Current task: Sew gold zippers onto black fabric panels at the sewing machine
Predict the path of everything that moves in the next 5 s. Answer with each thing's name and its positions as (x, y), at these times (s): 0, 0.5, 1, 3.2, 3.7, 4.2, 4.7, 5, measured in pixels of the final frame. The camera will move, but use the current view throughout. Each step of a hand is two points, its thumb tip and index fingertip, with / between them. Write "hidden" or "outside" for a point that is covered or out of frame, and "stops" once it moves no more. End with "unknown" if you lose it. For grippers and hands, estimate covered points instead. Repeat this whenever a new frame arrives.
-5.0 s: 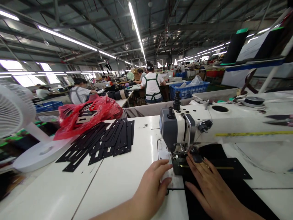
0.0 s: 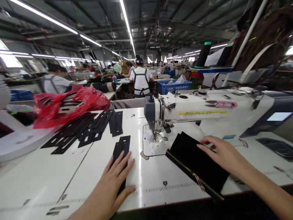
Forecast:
black fabric panel with gold zipper: (198, 164) (181, 167) (180, 165) (176, 158) (176, 166) (178, 164) (179, 158) (181, 157)
black slotted zipper frame strip: (122, 165) (119, 165) (119, 165) hidden (135, 179) (161, 167) (157, 161) (156, 159)
black slotted zipper frame strip: (114, 166) (110, 170) (110, 170) (97, 160) (93, 157) stops
left hand: (134, 183)/(138, 161) (167, 171)/(166, 158) (173, 193)/(162, 150) (81, 180)/(96, 159) (127, 170)/(141, 159) (156, 155)/(160, 149) (156, 156)/(162, 149) (158, 157)/(164, 147)
right hand: (196, 145)/(199, 148) (190, 155)/(194, 153) (189, 150)/(189, 141) unknown

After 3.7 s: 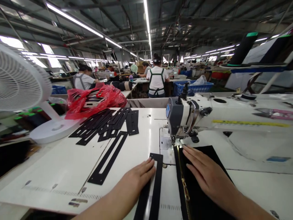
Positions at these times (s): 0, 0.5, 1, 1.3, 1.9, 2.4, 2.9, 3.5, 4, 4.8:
black fabric panel with gold zipper: (204, 186) (205, 183) (205, 176) (208, 175) (203, 173) (202, 167) (202, 158) stops
black slotted zipper frame strip: (151, 188) (181, 181) (177, 173) (176, 170) (180, 171) (180, 167) (181, 159) (180, 160) stops
left hand: (143, 176)/(159, 167) (177, 166)/(181, 160) (177, 167)/(183, 160) (179, 169)/(187, 159) (178, 165)/(180, 162) (178, 158)/(179, 157) (177, 152)/(179, 151) stops
right hand: (186, 169)/(177, 155) (191, 174)/(178, 159) (185, 175)/(176, 155) (182, 175)/(175, 156) (191, 175)/(180, 156) (190, 167)/(180, 150) (188, 161)/(178, 144) (187, 160)/(176, 147) (189, 161)/(177, 147) (190, 163)/(179, 148)

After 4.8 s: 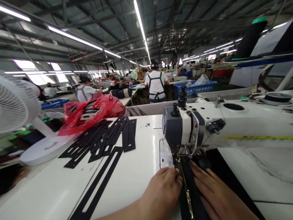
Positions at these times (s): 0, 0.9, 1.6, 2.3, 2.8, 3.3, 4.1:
black fabric panel with gold zipper: (215, 186) (209, 177) (205, 174) (208, 175) (211, 172) (212, 165) (208, 158)
black slotted zipper frame strip: (187, 189) (186, 176) (185, 171) (187, 172) (184, 171) (185, 164) (182, 161)
left hand: (182, 180)/(185, 176) (182, 167)/(181, 168) (175, 178)/(180, 172) (179, 176)/(185, 173) (181, 191)/(184, 187) (180, 177)/(182, 176) (178, 169)/(179, 169)
right hand: (201, 192)/(184, 171) (197, 175)/(181, 159) (190, 166)/(182, 167) (187, 155)/(189, 162) (207, 195)/(191, 187) (201, 178)/(188, 177) (194, 165)/(187, 169)

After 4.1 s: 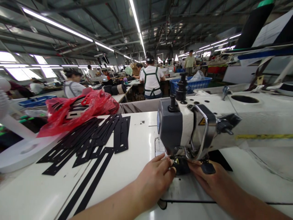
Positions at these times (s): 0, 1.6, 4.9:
black fabric panel with gold zipper: (208, 159) (204, 157) (227, 215)
black slotted zipper frame strip: (180, 162) (179, 162) (212, 170)
left hand: (175, 172)/(177, 171) (173, 168)/(174, 169) (174, 178)/(179, 172)
right hand: (193, 167)/(185, 171) (189, 163)/(186, 164) (216, 157)/(214, 156)

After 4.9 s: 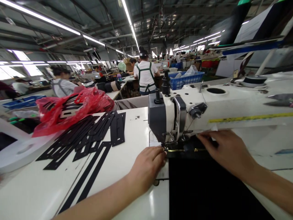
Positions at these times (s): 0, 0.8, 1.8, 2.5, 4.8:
black fabric panel with gold zipper: (204, 182) (201, 180) (200, 182) (199, 172) (193, 187)
black slotted zipper frame strip: (195, 151) (199, 152) (198, 148) (197, 144) (189, 154)
left hand: (165, 161)/(169, 156) (166, 159)/(169, 157) (166, 156)/(169, 156) (165, 153)/(167, 155) (178, 157)/(180, 155)
right hand: (198, 141)/(198, 141) (174, 165)/(170, 169) (176, 158)/(169, 151) (176, 154)/(166, 149) unknown

